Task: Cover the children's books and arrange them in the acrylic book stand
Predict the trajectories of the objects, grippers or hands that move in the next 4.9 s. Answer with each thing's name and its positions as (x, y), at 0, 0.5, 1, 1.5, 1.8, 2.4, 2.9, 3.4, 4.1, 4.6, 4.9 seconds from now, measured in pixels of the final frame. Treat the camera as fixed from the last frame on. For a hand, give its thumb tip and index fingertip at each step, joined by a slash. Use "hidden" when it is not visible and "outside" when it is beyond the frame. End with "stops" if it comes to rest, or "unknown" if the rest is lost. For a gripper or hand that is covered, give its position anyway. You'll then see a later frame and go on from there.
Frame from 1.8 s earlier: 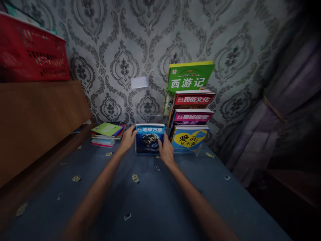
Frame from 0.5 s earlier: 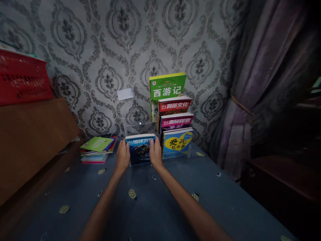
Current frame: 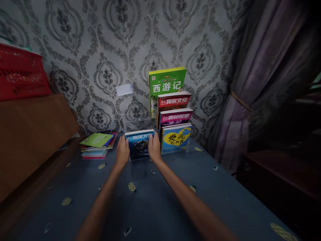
left hand: (127, 138)/(130, 136) (127, 135)/(130, 133) (128, 135)/(125, 129) (134, 135)/(134, 128) (134, 134)/(134, 128) (134, 135)/(134, 128) (134, 135)/(134, 128) (142, 138)/(144, 129) (167, 130)/(170, 122) (165, 119)/(170, 116) (163, 115)/(170, 113)
right hand: (151, 134)/(150, 128) (150, 131)/(148, 129) (150, 132)/(148, 131) (148, 141)/(152, 130) (164, 150)/(161, 145) (172, 144)/(168, 136) (171, 147)/(168, 136) stops

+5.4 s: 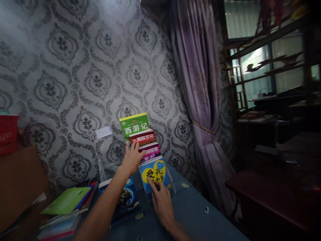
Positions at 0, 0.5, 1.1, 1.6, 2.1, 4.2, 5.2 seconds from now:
left hand: (138, 156)/(144, 152) (137, 159)/(143, 155) (134, 165)/(144, 159) (142, 213)/(151, 208) outside (89, 222)/(94, 219) (61, 218)/(71, 203)
right hand: (156, 193)/(148, 179) (156, 192)/(148, 178) (156, 193)/(147, 178) (155, 196)/(148, 179) (154, 198)/(147, 181) outside outside

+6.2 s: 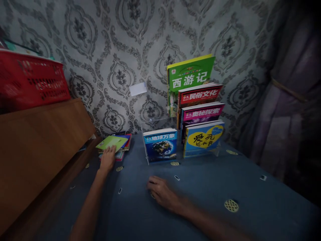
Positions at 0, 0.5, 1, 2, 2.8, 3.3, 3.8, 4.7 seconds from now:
thin book with girl on cover and green back: (112, 143) (112, 159) (130, 187) (136, 192) (141, 202) (146, 209) (148, 207) (148, 210)
left hand: (111, 155)/(115, 146) (105, 180)/(114, 166) (125, 216)/(137, 203) (130, 173)/(125, 169) (131, 177)/(130, 168) (133, 186)/(136, 177) (130, 186)/(135, 177) (126, 197)/(127, 184)
right hand: (152, 190)/(149, 195) (151, 189)/(148, 194) (147, 189)/(140, 187) (146, 196)/(140, 194) (147, 197)/(140, 192) (148, 201)/(142, 197) (140, 206)/(141, 184) (161, 214)/(159, 188)

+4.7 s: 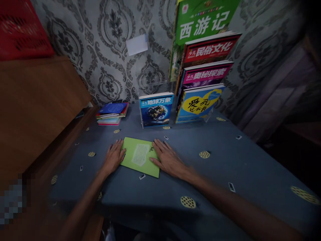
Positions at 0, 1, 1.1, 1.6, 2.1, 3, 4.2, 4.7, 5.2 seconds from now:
thin book with girl on cover and green back: (140, 156) (143, 172) (144, 179) (146, 188) (134, 149) (141, 153) (139, 157) (140, 157) (141, 154)
left hand: (124, 150)/(124, 141) (135, 195)/(137, 158) (135, 206)/(139, 163) (138, 202)/(147, 180) (115, 141)/(122, 143) (127, 144)/(129, 139) (125, 146)/(129, 139) (126, 145)/(129, 139) (135, 154)/(135, 145)
right hand: (150, 158)/(151, 144) (161, 211)/(156, 174) (165, 211)/(157, 183) (172, 202)/(164, 189) (147, 160)/(145, 160) (148, 151)/(148, 146) (144, 174)/(144, 148) (146, 175)/(145, 152) (147, 180)/(147, 154)

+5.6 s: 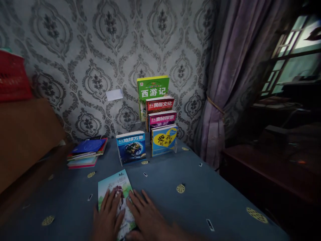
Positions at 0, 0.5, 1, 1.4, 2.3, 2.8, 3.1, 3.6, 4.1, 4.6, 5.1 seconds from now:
thin book with girl on cover and green back: (117, 202) (118, 206) (117, 206) (117, 206) (115, 190) (127, 182) (131, 173) (132, 150) (131, 138) (133, 143) (133, 143)
left hand: (117, 207)/(120, 193) (111, 199)/(111, 187) (101, 187)/(98, 178) (95, 187)/(93, 183) (103, 178)/(107, 178) (114, 183)/(115, 178) (119, 171)/(120, 168) (124, 153)/(122, 149) (122, 144)/(122, 138) (121, 147)/(122, 149) (120, 147)/(121, 149)
right hand: (125, 240)/(124, 200) (117, 197)/(118, 180) (115, 186)/(118, 172) (115, 187)/(119, 172) (122, 187)/(124, 178) (135, 170)/(136, 173) (140, 163)/(140, 165) (141, 145)/(141, 146) (142, 138)/(140, 137) (144, 145)/(143, 145) (145, 144)/(145, 146)

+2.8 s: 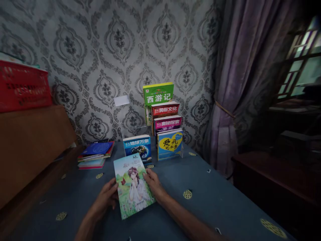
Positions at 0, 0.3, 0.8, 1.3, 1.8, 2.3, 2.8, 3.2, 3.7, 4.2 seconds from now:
thin book with girl on cover and green back: (133, 184) (138, 176) (138, 153) (138, 142) (139, 147) (139, 147) (139, 149) (138, 152) stops
left hand: (121, 185)/(122, 180) (126, 173)/(127, 171) (130, 156)/(129, 152) (129, 147)/(129, 142) (128, 151)/(129, 152) (127, 150)/(128, 152) (127, 146)/(127, 136) (125, 145)/(130, 138) (124, 147)/(129, 139) (126, 145)/(125, 135)
right hand: (141, 173)/(142, 176) (146, 166)/(146, 169) (147, 149)/(147, 150) (148, 142)/(146, 141) (150, 149)/(149, 149) (150, 148)/(150, 150) (150, 150)/(149, 153) (149, 152)/(148, 154) (150, 150)/(149, 142) (144, 143)/(145, 132)

